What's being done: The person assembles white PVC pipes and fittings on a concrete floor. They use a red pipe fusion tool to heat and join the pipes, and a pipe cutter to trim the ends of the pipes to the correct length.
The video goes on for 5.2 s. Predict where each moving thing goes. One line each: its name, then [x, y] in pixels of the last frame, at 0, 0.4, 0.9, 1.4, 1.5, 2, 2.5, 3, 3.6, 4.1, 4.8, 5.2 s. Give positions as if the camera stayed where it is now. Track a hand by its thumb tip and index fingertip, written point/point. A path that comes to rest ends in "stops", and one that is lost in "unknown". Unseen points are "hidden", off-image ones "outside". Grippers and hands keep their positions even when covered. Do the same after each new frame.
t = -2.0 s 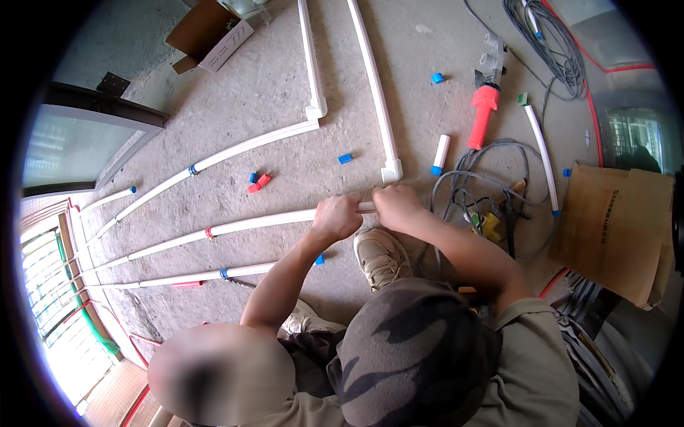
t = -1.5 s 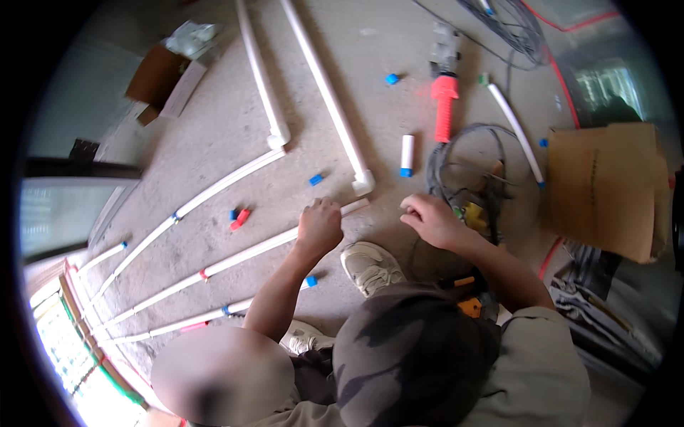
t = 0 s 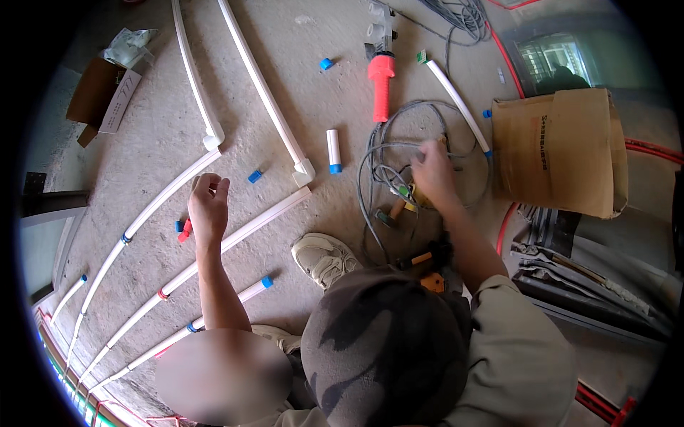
red pipe fusion tool: [381, 64] [381, 64] [381, 64] [381, 64] [381, 64] [381, 64] [381, 64] [381, 64] [381, 64] [381, 64] [383, 63] [330, 75]
dark metal pipe cutter: hidden [436, 179] [464, 194] [146, 153] [150, 165] [183, 185] [182, 177] stops
white pipe with blue clamp: [152, 207] [152, 207] [152, 207] [144, 234] [149, 236] [144, 234] [148, 219] stops
white pipe with elbow fitting: [192, 73] [192, 73] [192, 73] [192, 73] [192, 73] [192, 73] [188, 69] [208, 70] [217, 120] [204, 69] [223, 74] [223, 74]
left hand: [226, 181]/[220, 181] [199, 184]/[196, 186] [170, 214]/[168, 212] [166, 216]/[165, 208] [164, 217]/[163, 210] [157, 212]/[152, 204] [193, 189]/[195, 193] [187, 188]/[208, 183] [212, 182]/[218, 183] [209, 185]/[211, 183] [248, 151]/[219, 127] [299, 170]/[299, 148]
right hand: [412, 159]/[423, 149] [424, 179]/[438, 166] [454, 198]/[459, 183] [152, 142]/[140, 145] [150, 152]/[140, 159] [155, 168]/[146, 172] [192, 136]/[204, 121] [193, 134]/[201, 134] [160, 155]/[172, 151] [207, 119]/[219, 111] [375, 106]/[388, 95] [333, 167]/[337, 137]

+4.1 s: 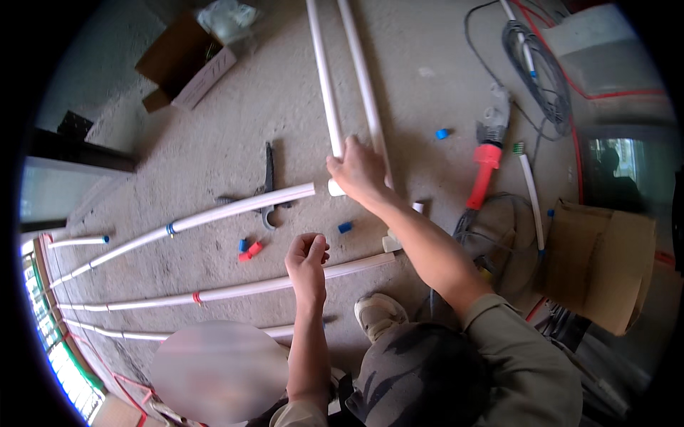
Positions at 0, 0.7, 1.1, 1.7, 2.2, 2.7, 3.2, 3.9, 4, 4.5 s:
red pipe fusion tool: [488, 153] [494, 148] [463, 159] [197, 235] [298, 264] [310, 250] [318, 254] [297, 277] [311, 276] [258, 307]
white pipe with blue clamp: [208, 217] [208, 217] [208, 217] [208, 217] [208, 217] [208, 217] [208, 217] [208, 217] [204, 234] [208, 231]
white pipe with elbow fitting: [326, 85] [344, 103] stops
small blue pipe cap: [344, 227] [344, 227] [344, 227] [344, 227] [370, 238] [455, 201] [457, 207] stops
left hand: [324, 238]/[324, 234] [380, 220]/[360, 185] [478, 303]/[460, 262] [319, 301]/[301, 296] [302, 310]/[296, 306] [348, 294]/[335, 287] [413, 306]/[407, 305] [354, 327]/[349, 325] [352, 325]/[348, 323] [282, 338]/[280, 335]
right hand: [337, 161]/[351, 155] [495, 207]/[506, 199] [474, 281]/[485, 254] [410, 268]/[406, 260] [358, 258]/[356, 249] [462, 206]/[467, 195] [399, 223]/[399, 214] [337, 220]/[345, 205] [318, 239]/[321, 217] [280, 250]/[278, 239]

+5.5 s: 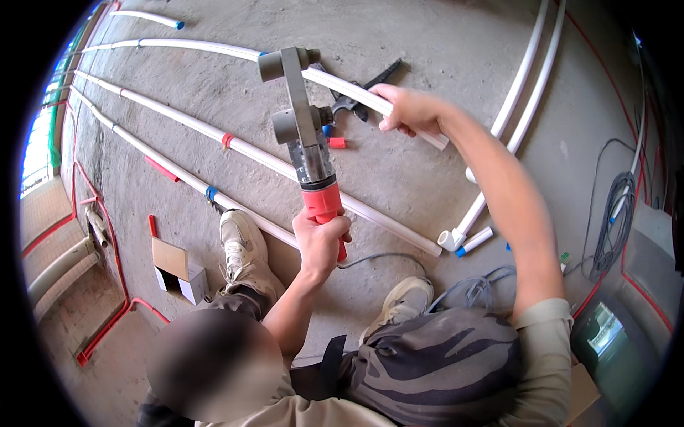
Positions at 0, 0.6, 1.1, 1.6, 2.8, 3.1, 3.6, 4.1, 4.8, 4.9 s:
red pipe fusion tool: [316, 177] [356, 167] [413, 163] [439, 182] [448, 190] [453, 186] [462, 179] [467, 174] stops
white pipe with blue clamp: [318, 77] [344, 83] [308, 59] [320, 70] stops
white pipe with elbow fitting: [519, 83] [519, 83] [519, 83] [520, 95] [530, 120] [527, 115] [521, 113] [523, 114] [517, 113] [516, 114]
left hand: [345, 219]/[341, 212] [378, 212]/[373, 205] [431, 218]/[425, 210] [445, 242]/[441, 234] [432, 237]/[430, 233] [440, 233]/[436, 228] [452, 231]/[447, 229] [461, 228]/[455, 223] [463, 219]/[458, 216] [465, 219]/[459, 218]
right hand: [382, 129]/[369, 105] [449, 147]/[458, 144] [439, 128]/[455, 126] [512, 144]/[533, 137] [496, 190]/[488, 187] [508, 167]/[497, 167] [503, 158]/[494, 160] [505, 159]/[496, 159] [499, 155]/[492, 155] [500, 154]/[491, 155]

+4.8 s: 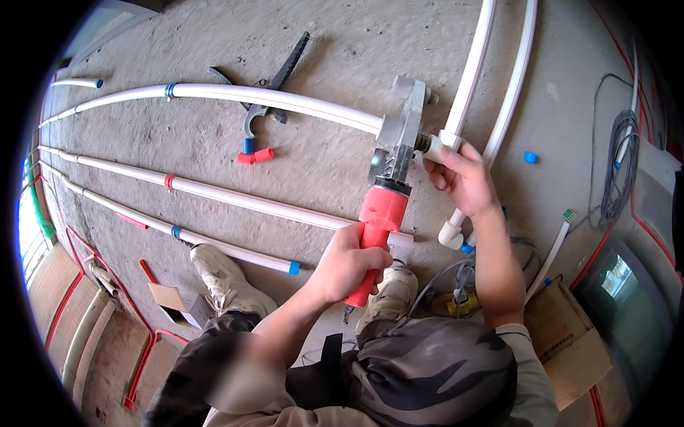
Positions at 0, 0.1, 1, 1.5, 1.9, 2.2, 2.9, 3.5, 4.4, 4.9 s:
red pipe fusion tool: [392, 184] [394, 183] [386, 172] [388, 171] [395, 167] [401, 161] [389, 156] [381, 160] [356, 184] [366, 174]
white pipe with elbow fitting: [473, 66] [473, 66] [471, 57] [469, 57] [480, 52] [481, 56] [466, 53] [458, 53] [425, 41] [436, 59]
left hand: [390, 258]/[386, 251] [393, 257]/[388, 252] [379, 242]/[374, 244] [386, 235]/[376, 242] [332, 92]/[351, 72] [354, 95]/[352, 91] [352, 95]/[349, 92] [347, 100]/[344, 97] [325, 129]/[324, 126] [329, 115]/[329, 114]
right hand: [442, 147]/[435, 144] [444, 144]/[433, 144] [437, 136]/[435, 134] [436, 133]/[433, 132] [444, 130]/[439, 126] [450, 125]/[445, 120] [429, 117]/[430, 112] [421, 119]/[423, 113] [390, 143]/[396, 142] [402, 134]/[408, 133]

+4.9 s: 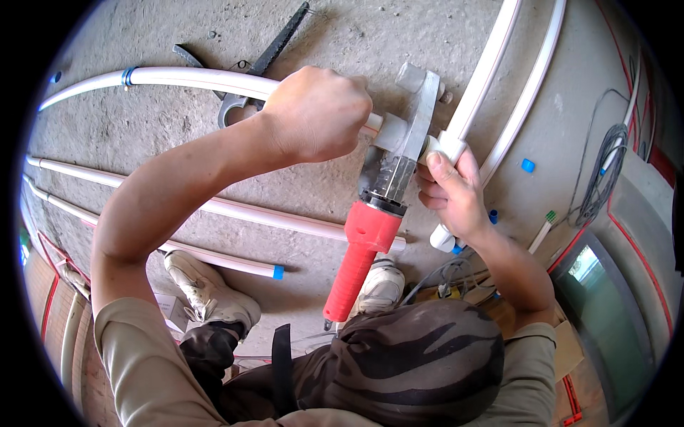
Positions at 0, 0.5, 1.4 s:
red pipe fusion tool: [383, 201] [366, 211] [374, 206]
white pipe with blue clamp: [192, 77] [173, 85] [181, 79]
white pipe with elbow fitting: [486, 69] [483, 44] [482, 62]
left hand: [337, 118]/[335, 115] [329, 139]/[324, 134] [331, 129]/[328, 124]
right hand: [432, 156]/[434, 151] [418, 166]/[420, 164] [427, 160]/[428, 157]

